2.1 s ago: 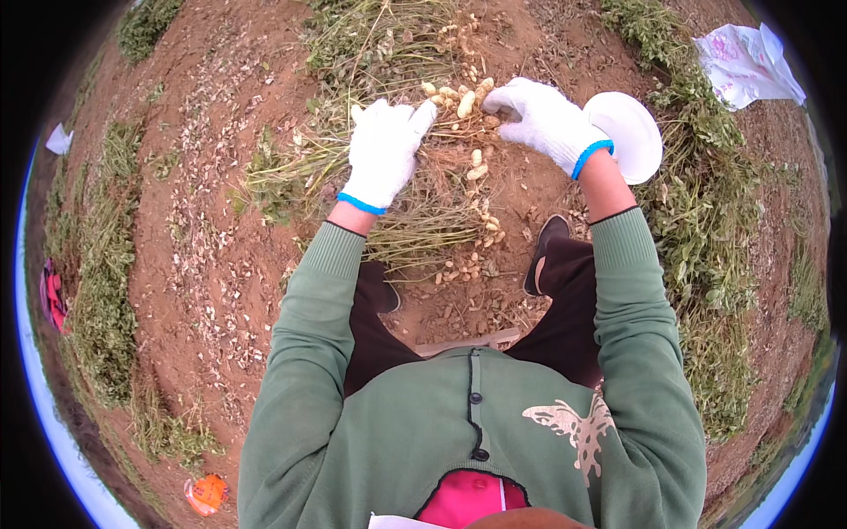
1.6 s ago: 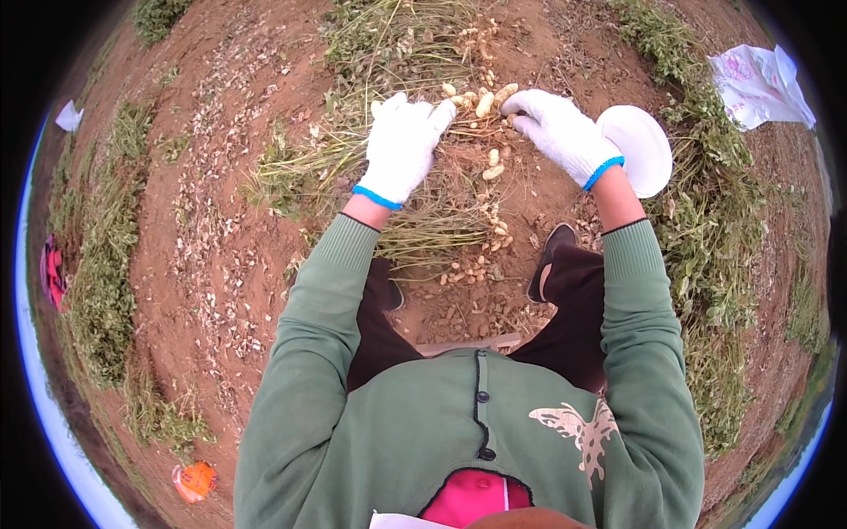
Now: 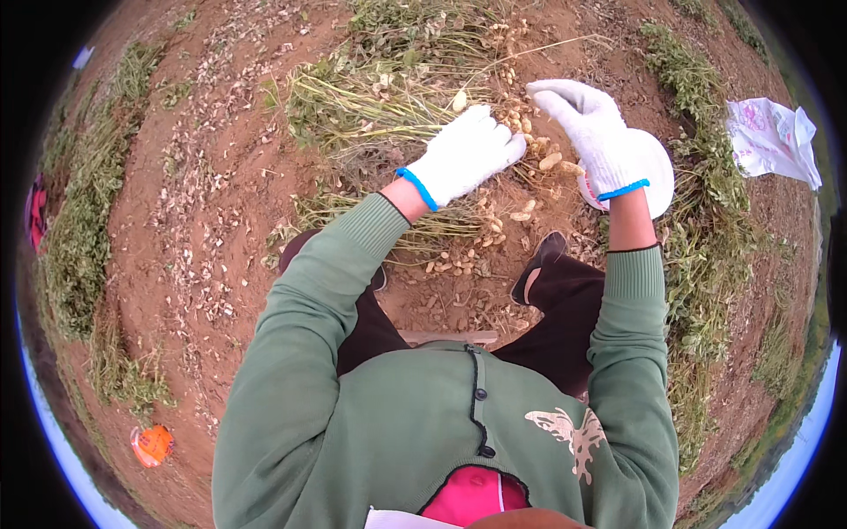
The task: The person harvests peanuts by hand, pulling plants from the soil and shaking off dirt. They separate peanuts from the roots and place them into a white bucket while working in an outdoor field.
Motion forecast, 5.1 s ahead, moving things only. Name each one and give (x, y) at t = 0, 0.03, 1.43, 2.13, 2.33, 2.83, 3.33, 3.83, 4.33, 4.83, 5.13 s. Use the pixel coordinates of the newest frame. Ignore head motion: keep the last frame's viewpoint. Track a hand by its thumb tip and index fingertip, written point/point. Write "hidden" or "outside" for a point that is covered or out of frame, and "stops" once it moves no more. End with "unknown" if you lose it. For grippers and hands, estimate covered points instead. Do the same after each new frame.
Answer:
uprooted peanut plant bunch: (417, 122) (415, 121) (409, 141) (443, 108) (439, 107) (439, 109) (441, 114) (429, 96) (444, 109) (420, 100) (425, 102)
left hand: (496, 154)/(516, 142) (498, 156)/(517, 144) (461, 133)/(480, 98) (458, 107)/(463, 65) (452, 103)/(464, 65) (446, 99)/(464, 63) (456, 110)/(467, 69) (443, 86)/(430, 41) (449, 100)/(450, 61) (424, 84)/(415, 41) (435, 84)/(426, 42)
right hand: (549, 94)/(543, 86) (527, 99)/(521, 91) (689, 128)/(696, 122) (559, 84)/(543, 83) (541, 77)/(528, 81) (554, 79)/(539, 76) (539, 80)/(534, 87) (527, 86)/(518, 86) (521, 72)/(517, 76) (526, 111)/(518, 113) (516, 83)/(489, 86)

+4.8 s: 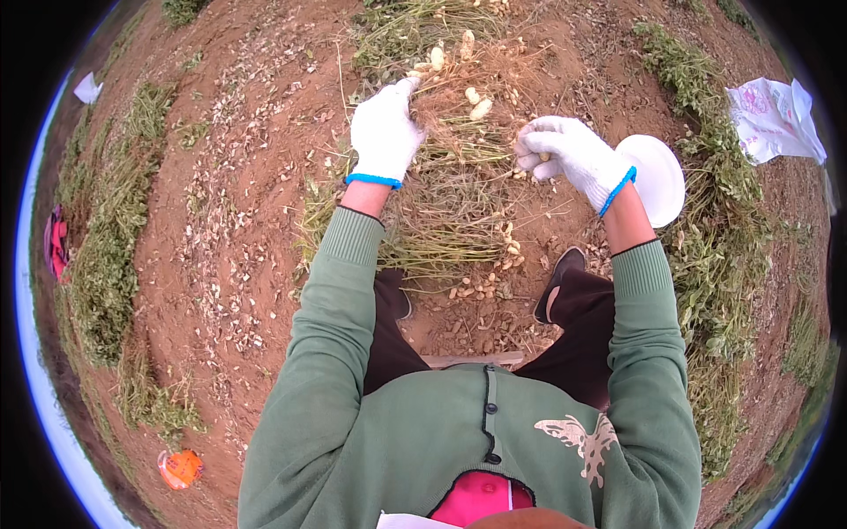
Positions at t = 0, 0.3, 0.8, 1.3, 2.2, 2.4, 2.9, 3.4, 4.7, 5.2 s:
uprooted peanut plant bunch: (426, 135) (431, 136) (432, 143) (427, 150) (439, 143) (430, 149) (417, 140) (444, 148) (425, 149) (429, 147)
left hand: (428, 118)/(415, 78) (439, 118)/(425, 78) (439, 123)/(446, 87) (439, 132)/(452, 98) (457, 128)/(444, 95) (450, 130)/(435, 98) (421, 111)/(399, 86) (463, 121)/(453, 98) (426, 109)/(409, 86) (437, 113)/(416, 88)
right hand: (527, 136)/(520, 138) (513, 111)/(489, 115) (489, 130)/(479, 144) (486, 160)/(477, 176) (496, 107)/(489, 116) (490, 114)/(490, 130) (574, 141)/(575, 138) (657, 123)/(665, 118) (560, 150)/(561, 148) (630, 120)/(643, 103)

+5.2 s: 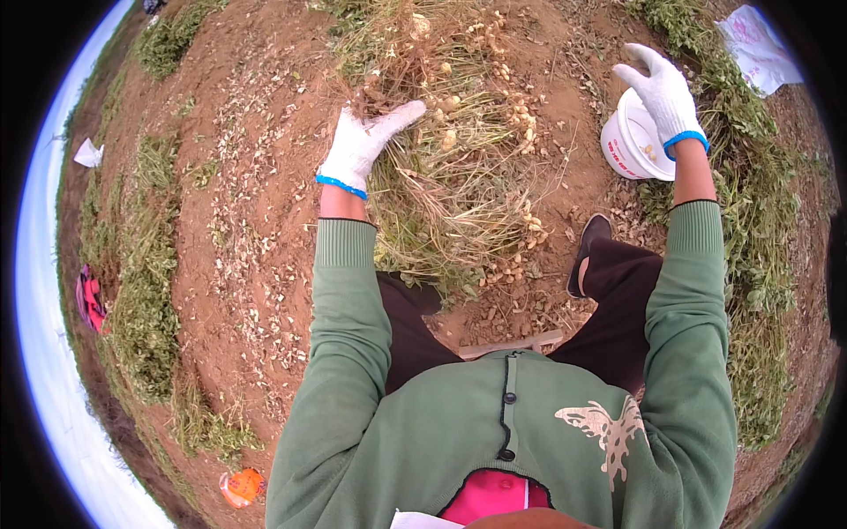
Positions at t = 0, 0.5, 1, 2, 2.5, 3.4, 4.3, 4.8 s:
uprooted peanut plant bunch: (417, 143) (423, 150) (422, 159) (427, 169) (416, 167) (421, 156) (447, 170) (449, 170)
left hand: (414, 108)/(391, 88) (428, 108)/(411, 88) (417, 102)/(397, 85) (415, 107)/(412, 100) (412, 105)/(402, 98) (389, 87)/(407, 88) (423, 97)/(435, 99) (440, 87)/(424, 80)
right hand: (619, 69)/(629, 48) (471, 115)/(470, 106) (536, 116)/(541, 113) (469, 73)/(449, 112) (489, 91)/(466, 98) (508, 60)/(498, 71) (460, 81)/(455, 93) (481, 65)/(484, 80)

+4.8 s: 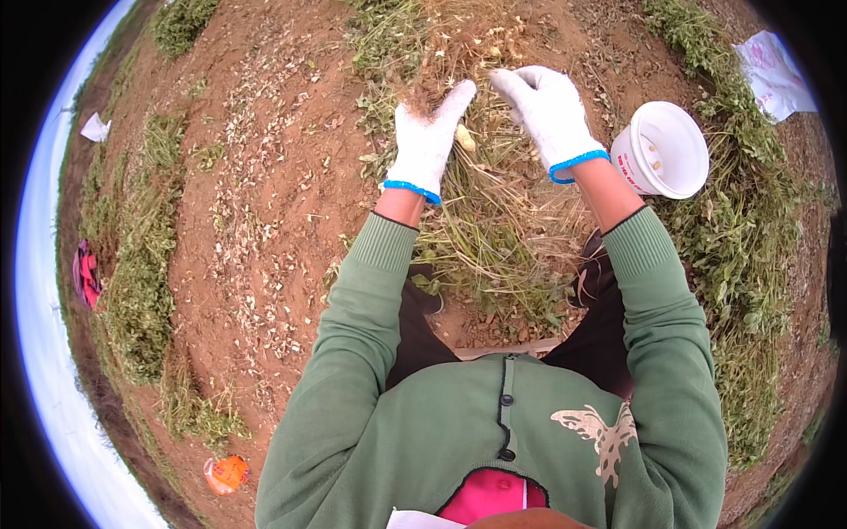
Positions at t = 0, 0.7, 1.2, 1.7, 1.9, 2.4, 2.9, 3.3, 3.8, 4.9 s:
uprooted peanut plant bunch: (463, 172) (457, 175) (426, 150) (438, 165) (444, 176) (457, 180) (449, 182) (458, 182) (445, 193) (438, 180)
left hand: (463, 88)/(445, 80) (465, 88)/(449, 81) (423, 76)/(402, 73) (413, 88)/(415, 81) (433, 101)/(432, 92) (423, 87)/(425, 81) (412, 97)/(417, 89) (443, 108)/(440, 100) (380, 106)/(423, 88) (362, 110)/(431, 98)
right hand: (505, 70)/(505, 85) (451, 140)/(467, 124) (442, 179)/(439, 164) (681, 96)/(691, 89) (674, 102)/(692, 103) (480, 142)/(474, 115) (478, 135)/(472, 118) (506, 116)/(515, 104) (485, 135)/(469, 126) (684, 85)/(690, 77)

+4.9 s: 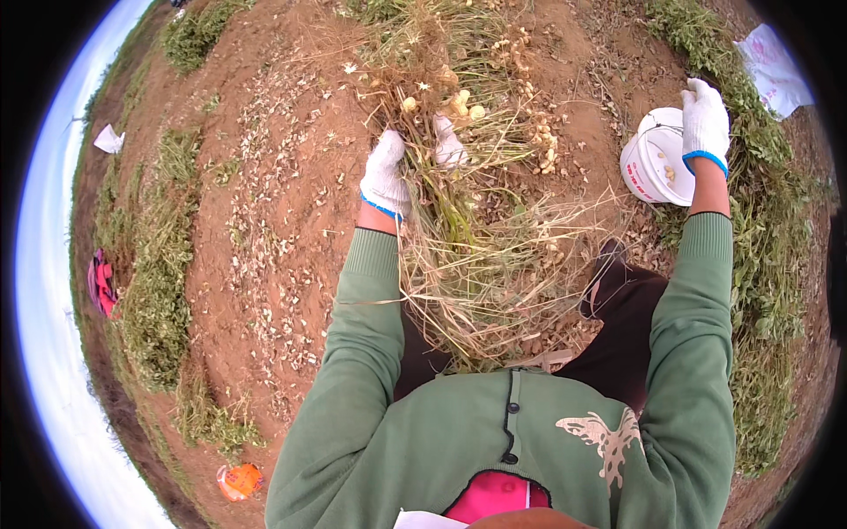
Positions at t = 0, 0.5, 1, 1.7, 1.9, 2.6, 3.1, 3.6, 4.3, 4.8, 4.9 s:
uprooted peanut plant bunch: (447, 198) (461, 204) (477, 187) (473, 174) (478, 179) (487, 197) (478, 197) (475, 177) (455, 179) (427, 171) (421, 174)
left hand: (372, 133)/(438, 118) (394, 132)/(463, 127) (478, 147)/(475, 115) (511, 169)/(502, 124) (506, 177)/(503, 131) (505, 203)/(512, 158) (494, 194)/(520, 164) (488, 167)/(507, 138) (488, 166)/(514, 152) (503, 158)/(502, 153) (497, 154)/(498, 149)
right hand: (686, 91)/(692, 82) (575, 52)/(559, 43) (543, 110)/(558, 106) (589, 87)/(583, 63) (596, 77)/(582, 66) (606, 133)/(597, 120) (551, 165)/(545, 159) (559, 101)/(553, 100) (685, 126)/(703, 117) (513, 142)/(534, 142) (519, 130)/(532, 130)

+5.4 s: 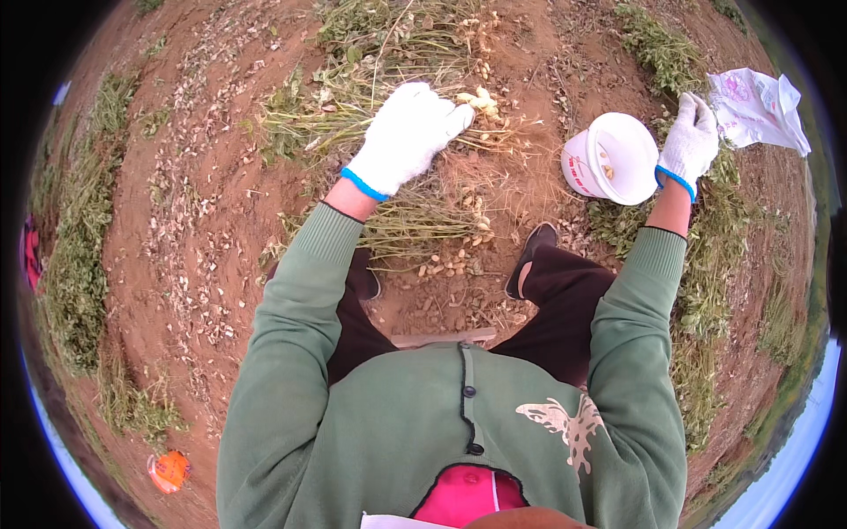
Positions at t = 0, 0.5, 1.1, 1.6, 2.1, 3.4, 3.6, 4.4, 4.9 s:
uprooted peanut plant bunch: (390, 126) (407, 123) (380, 126) (391, 130) (418, 135) (414, 144) (426, 145) (408, 138) (412, 142)
left hand: (442, 124)/(475, 112) (460, 135)/(488, 128) (457, 140)/(472, 134) (454, 140)/(480, 133) (448, 133)/(481, 128) (443, 138)/(484, 133) (437, 147)/(476, 126) (427, 87)/(414, 77) (380, 67)/(399, 67)
right hand: (680, 98)/(685, 97) (516, 107)/(528, 124) (473, 115)/(469, 119) (558, 73)/(550, 75) (526, 127)/(505, 121) (640, 127)/(659, 112) (590, 90)/(585, 71) (482, 80)/(499, 73) (475, 67)/(454, 58)

